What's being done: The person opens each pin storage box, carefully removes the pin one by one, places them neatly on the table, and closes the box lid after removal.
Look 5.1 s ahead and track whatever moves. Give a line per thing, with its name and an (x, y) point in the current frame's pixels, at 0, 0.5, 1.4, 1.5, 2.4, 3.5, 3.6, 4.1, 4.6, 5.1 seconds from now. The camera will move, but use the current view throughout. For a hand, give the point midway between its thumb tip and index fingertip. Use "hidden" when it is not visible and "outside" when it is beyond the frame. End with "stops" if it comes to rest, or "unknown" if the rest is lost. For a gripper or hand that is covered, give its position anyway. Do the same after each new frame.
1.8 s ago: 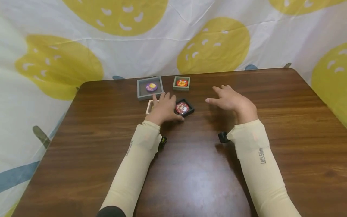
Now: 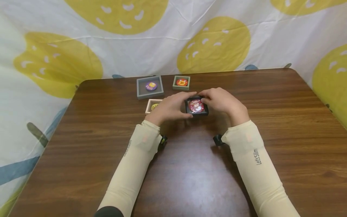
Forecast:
black square pin box with clear windows: (196, 107) (197, 109) (198, 108) (198, 107) (193, 97) (191, 95) (191, 96) stops
round red cartoon pin: (196, 107) (197, 109) (198, 108) (198, 106) (194, 96) (190, 96) (191, 96) (190, 97) (189, 98) (187, 97)
left hand: (190, 105) (190, 107) (190, 106) (190, 104) (188, 101) (183, 97) (183, 98) (182, 97) (186, 97) (182, 95)
right hand: (195, 99) (197, 102) (193, 99) (193, 97) (196, 86) (195, 92) (194, 92) (193, 91) (192, 94) (188, 99)

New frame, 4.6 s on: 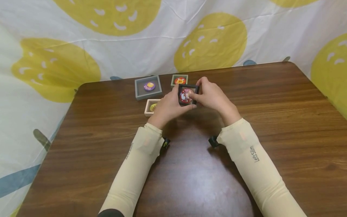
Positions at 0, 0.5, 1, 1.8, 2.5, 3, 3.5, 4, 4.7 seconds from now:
black square pin box with clear windows: (188, 95) (186, 95) (187, 95) (187, 91) (187, 90) (187, 89) (187, 92) (182, 87) (191, 89)
round red cartoon pin: (187, 96) (184, 95) (184, 96) (185, 92) (186, 91) (187, 90) (186, 92) (183, 88) (193, 88)
left hand: (184, 96) (179, 94) (179, 95) (184, 92) (183, 90) (180, 88) (178, 90) (179, 90) (188, 92)
right hand: (189, 92) (186, 98) (186, 100) (188, 89) (189, 87) (189, 86) (188, 85) (186, 85) (192, 81)

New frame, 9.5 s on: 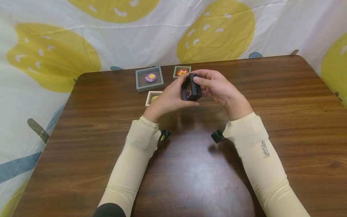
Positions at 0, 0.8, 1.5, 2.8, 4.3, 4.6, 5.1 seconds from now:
black square pin box with clear windows: (191, 87) (191, 84) (191, 84) (189, 84) (188, 83) (187, 82) (185, 82)
round red cartoon pin: (189, 90) (190, 87) (190, 87) (189, 86) (190, 85) (192, 83) (198, 81)
left hand: (191, 90) (191, 87) (190, 87) (188, 87) (185, 86) stops
right hand: (187, 79) (189, 76) (192, 78) (193, 79) (191, 85) (192, 83) (196, 79)

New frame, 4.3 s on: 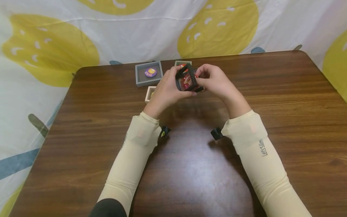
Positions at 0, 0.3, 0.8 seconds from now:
round red cartoon pin: (190, 81) (193, 79) (199, 78)
right hand: (192, 81) (193, 79) (197, 76)

